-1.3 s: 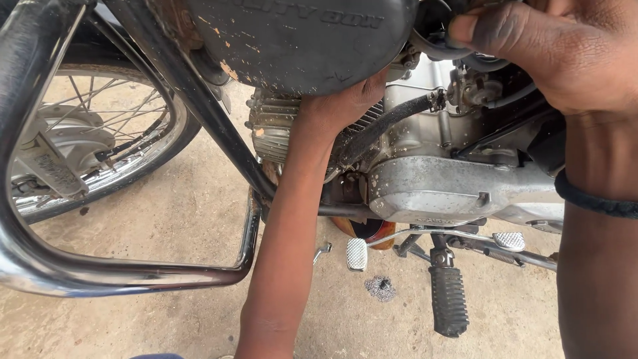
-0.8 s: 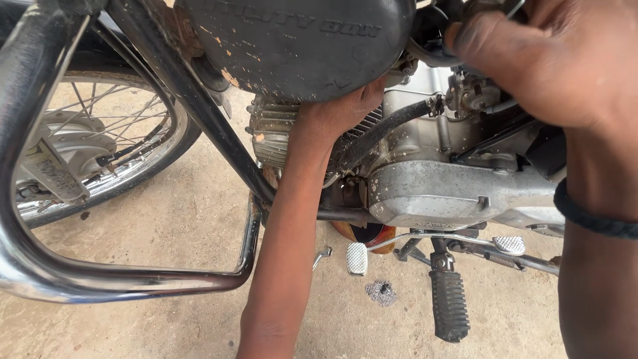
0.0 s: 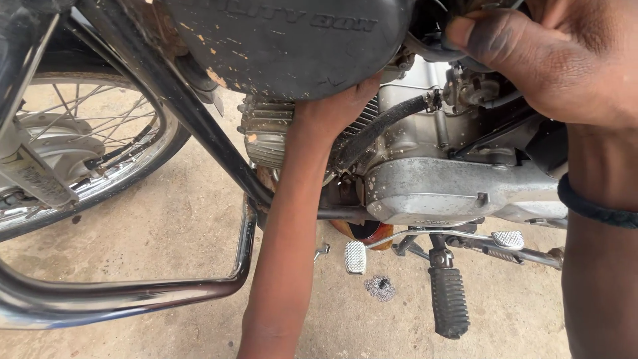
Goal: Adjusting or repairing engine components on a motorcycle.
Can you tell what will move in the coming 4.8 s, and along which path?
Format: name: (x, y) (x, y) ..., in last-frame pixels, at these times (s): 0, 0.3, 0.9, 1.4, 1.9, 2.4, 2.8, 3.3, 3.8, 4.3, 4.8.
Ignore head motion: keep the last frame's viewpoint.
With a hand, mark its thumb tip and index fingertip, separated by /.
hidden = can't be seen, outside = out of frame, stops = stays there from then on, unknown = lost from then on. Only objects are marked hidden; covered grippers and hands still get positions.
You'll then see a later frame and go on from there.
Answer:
carburetor with round black intake: (433, 30) (436, 28) (439, 26) (437, 31) (435, 20) (437, 28) (446, 32) (445, 32) (435, 25) (441, 27) (442, 29)
left hand: (377, 62)/(372, 45) (375, 62)/(375, 50) (400, 46)/(399, 23) (382, 48)/(383, 41) (376, 49)/(386, 38) (379, 58)/(380, 53) (387, 43)/(387, 31) (366, 44)/(371, 33) (371, 36)/(380, 16) (371, 47)/(386, 19) (385, 47)/(394, 27)
right hand: (455, 38)/(474, 49) (467, 39)/(486, 55) (457, 33)/(483, 44) (468, 42)/(479, 49) (479, 21)/(494, 38) (472, 21)/(472, 25) (473, 20)/(471, 37) (475, 22)/(474, 49) (491, 34)/(495, 65) (482, 23)/(492, 48) (484, 26)/(494, 45)

